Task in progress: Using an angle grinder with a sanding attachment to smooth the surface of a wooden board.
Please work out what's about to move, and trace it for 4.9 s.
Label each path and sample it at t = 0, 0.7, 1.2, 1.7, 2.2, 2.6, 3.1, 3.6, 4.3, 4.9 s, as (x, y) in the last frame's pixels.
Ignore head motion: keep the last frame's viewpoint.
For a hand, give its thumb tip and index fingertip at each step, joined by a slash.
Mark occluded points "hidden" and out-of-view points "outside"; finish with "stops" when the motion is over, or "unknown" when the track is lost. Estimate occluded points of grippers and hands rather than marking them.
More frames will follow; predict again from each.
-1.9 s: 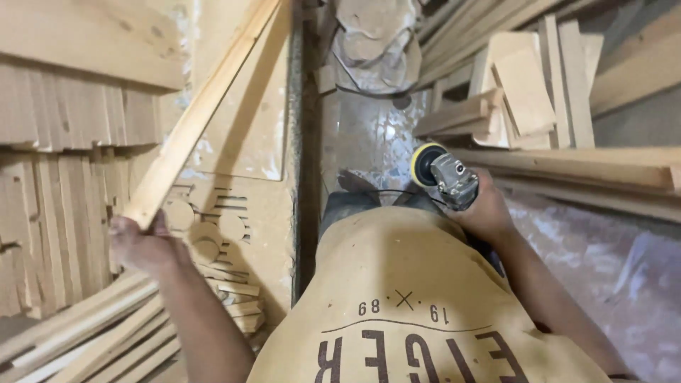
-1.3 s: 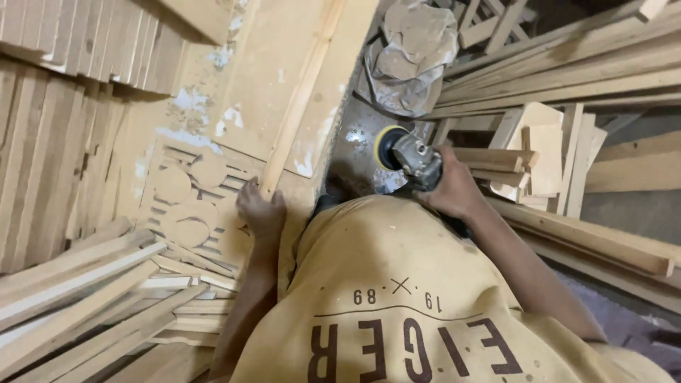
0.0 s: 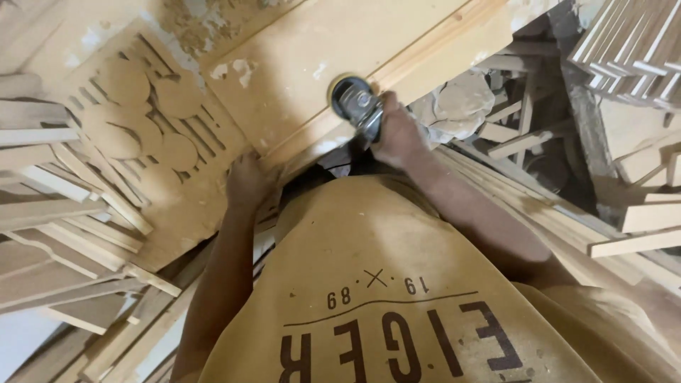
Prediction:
angle grinder with yellow sanding disc: (360, 112) (501, 22) (520, 19) (353, 127) (294, 173) (317, 153) (416, 100) (509, 58) (498, 105) (298, 166)
long pale wooden slat: (372, 87) (364, 94) (365, 92) (359, 98) (345, 107) (369, 101) (373, 101) (356, 113) (358, 95) (346, 110)
left hand: (283, 169)/(260, 160) (285, 151)/(260, 164) (284, 151)/(262, 163) (271, 169)/(258, 159) (258, 180)/(246, 169) (265, 178)/(253, 170) (256, 180)/(250, 169) (248, 182)/(250, 172) (267, 186)/(258, 177) (268, 186)/(246, 168)
right hand: (372, 147)/(384, 107) (468, 54)/(518, 11) (496, 60)/(540, 17) (360, 156)/(374, 116) (312, 204)/(311, 159) (334, 183)/(341, 138) (417, 136)/(439, 94) (488, 95)/(530, 50) (470, 132)/(512, 106) (322, 196)/(317, 153)

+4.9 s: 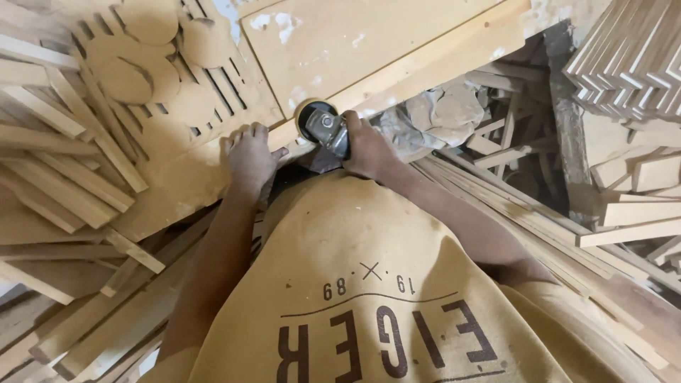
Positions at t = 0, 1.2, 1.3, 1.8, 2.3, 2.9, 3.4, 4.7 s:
angle grinder with yellow sanding disc: (326, 130) (529, 24) (533, 22) (489, 47) (352, 111) (471, 46) (539, 21) (357, 108)
left hand: (286, 151)/(264, 130) (310, 127)/(282, 123) (309, 128)/(282, 125) (299, 125)/(280, 126) (282, 137)/(271, 128) (295, 130)/(279, 124) (295, 131)/(272, 131) (278, 147)/(266, 141)
right hand: (346, 163)/(346, 118) (512, 58)/(544, 21) (515, 56)/(550, 19) (478, 81)/(506, 44) (363, 147)/(374, 104) (466, 85)/(488, 48) (517, 54)/(556, 20) (369, 146)/(380, 100)

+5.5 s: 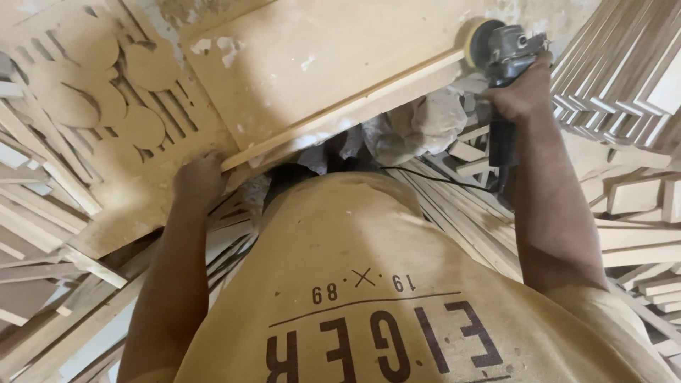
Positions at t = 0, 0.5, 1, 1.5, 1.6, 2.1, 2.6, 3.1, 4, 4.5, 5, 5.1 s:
angle grinder with yellow sanding disc: (504, 64) (505, 120) (483, 145) (494, 139) (493, 141) (443, 164) (304, 146) (299, 136) (451, 58) (307, 134) (305, 142) (324, 130)
long pale wooden slat: (349, 110) (357, 105) (344, 93) (235, 4) (174, 45) (280, 126) (279, 125) (295, 124) (306, 116) (293, 126) (299, 126) (299, 123)
left hand: (224, 171)/(223, 166) (261, 162)/(232, 139) (353, 101)/(347, 94) (257, 34)/outside (197, 45)/(163, 25) (246, 142)/(257, 144) (231, 172)/(210, 148) (249, 168)/(235, 149) (248, 156)/(229, 150) (239, 168)/(227, 156) (252, 167)/(237, 157) (248, 166)/(233, 158)
right hand: (485, 100)/(526, 59) (479, 140)/(512, 126) (463, 165)/(495, 148) (470, 157)/(510, 138) (467, 158)/(511, 140) (417, 187)/(459, 161) (309, 185)/(326, 142) (314, 169)/(325, 126) (431, 90)/(468, 57) (325, 168)/(331, 125) (318, 174)/(328, 124) (335, 168)/(351, 119)

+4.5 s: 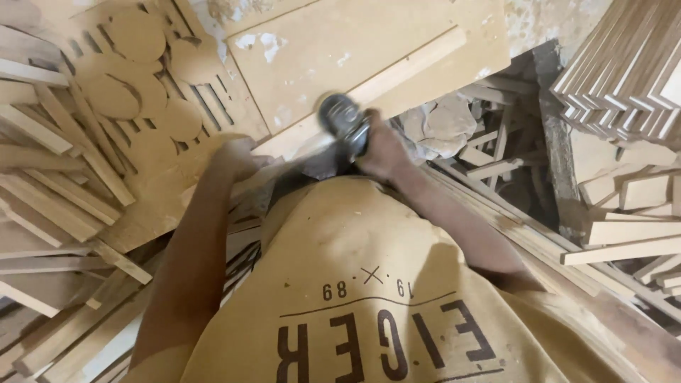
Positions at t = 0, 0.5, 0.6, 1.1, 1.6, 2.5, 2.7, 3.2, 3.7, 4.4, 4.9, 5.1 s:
angle grinder with yellow sanding disc: (346, 123) (343, 131) (363, 119) (484, 78) (466, 130) (415, 91) (463, 73) (485, 61) (369, 110) (469, 72) (434, 82) (383, 102)
long pale wooden slat: (325, 120) (330, 121) (329, 118) (330, 121) (336, 115) (332, 119) (333, 118) (332, 117) (331, 117) (340, 114) stops
left hand: (272, 159)/(259, 149) (283, 159)/(268, 150) (279, 159)/(264, 151) (277, 153)/(266, 146) (285, 163)/(268, 146) (291, 146)/(270, 142) (294, 141)/(267, 145) (296, 140)/(267, 143) (285, 137)/(262, 126) (318, 117)/(306, 95) (271, 129)/(259, 118) (273, 124)/(257, 111)
right hand: (362, 156)/(368, 115) (355, 162)/(365, 114) (373, 155)/(388, 109) (471, 112)/(501, 74) (444, 151)/(476, 130) (409, 126)/(432, 94) (453, 109)/(479, 75) (469, 94)/(503, 60) (374, 148)/(393, 105) (463, 104)/(490, 74) (430, 122)/(451, 86) (388, 139)/(406, 102)

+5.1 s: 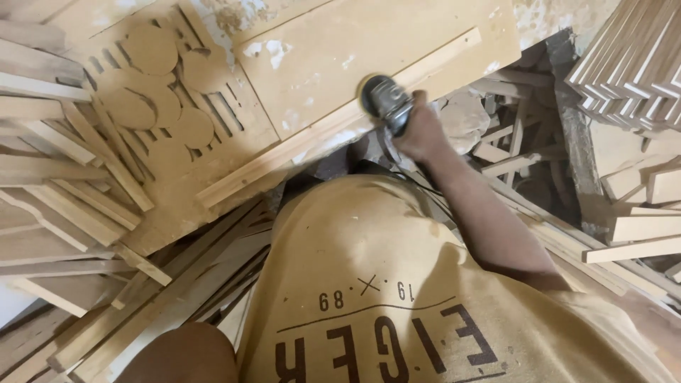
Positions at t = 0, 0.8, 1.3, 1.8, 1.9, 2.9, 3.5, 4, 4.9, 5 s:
angle grinder with yellow sanding disc: (387, 103) (444, 75) (489, 91) (342, 135) (330, 139) (511, 66) (369, 135) (436, 93) (528, 123) (526, 109)
long pale wooden slat: (338, 119) (343, 118) (345, 119) (341, 121) (341, 117) (345, 115) (348, 129) (355, 127) (369, 90) (365, 73)
left hand: (274, 132)/(258, 120) (293, 151)/(281, 142) (289, 158)/(278, 147) (286, 155)/(268, 150) (285, 158)/(268, 153) (282, 154)/(274, 146) (294, 170)/(272, 156) (299, 163)/(273, 151) (375, 102)/(362, 82) (359, 98)/(344, 79)
right hand: (394, 140)/(411, 101) (442, 114)/(462, 79) (470, 119)/(504, 90) (359, 171)/(361, 127) (345, 180)/(349, 131) (492, 100)/(529, 68) (379, 170)/(392, 129) (432, 129)/(451, 96) (507, 142)/(539, 119) (503, 133)/(535, 105)

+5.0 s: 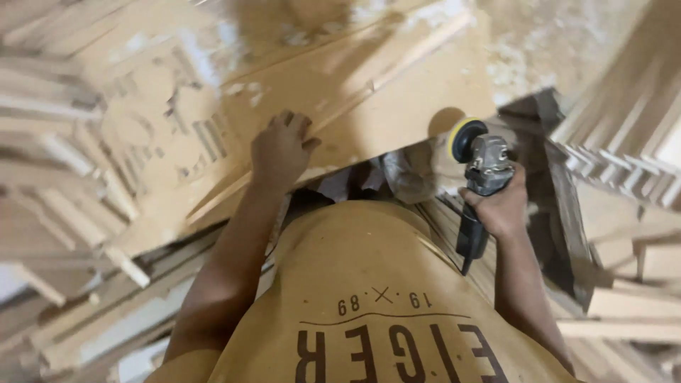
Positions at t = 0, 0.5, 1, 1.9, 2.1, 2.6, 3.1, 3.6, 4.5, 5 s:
angle grinder with yellow sanding disc: (484, 170) (437, 144) (472, 228) (455, 318) (444, 321) (391, 302) (372, 337) outside outside outside
long pale wooden slat: (325, 122) (62, 282) (173, 243) (256, 170) (254, 173) hidden hidden hidden hidden hidden
short brown wooden stick: hidden hidden hidden hidden hidden hidden hidden (408, 334) (412, 326) (389, 276)
left hand: (317, 145)/(304, 127) (124, 265)/(116, 280) (174, 240)/(157, 241) (245, 173)/(238, 162) (284, 208)/(280, 198) (284, 229)/(285, 213) (311, 214)/(314, 209) (378, 323)/(399, 321) (393, 324)/(416, 330) (382, 262)/(386, 252)
right hand: (459, 191)/(495, 166) (423, 172)/(452, 133) (452, 249)/(490, 224) (428, 328)/(469, 325) (418, 328)/(461, 322) (365, 324)/(406, 308) (348, 349)/(380, 346) outside outside outside

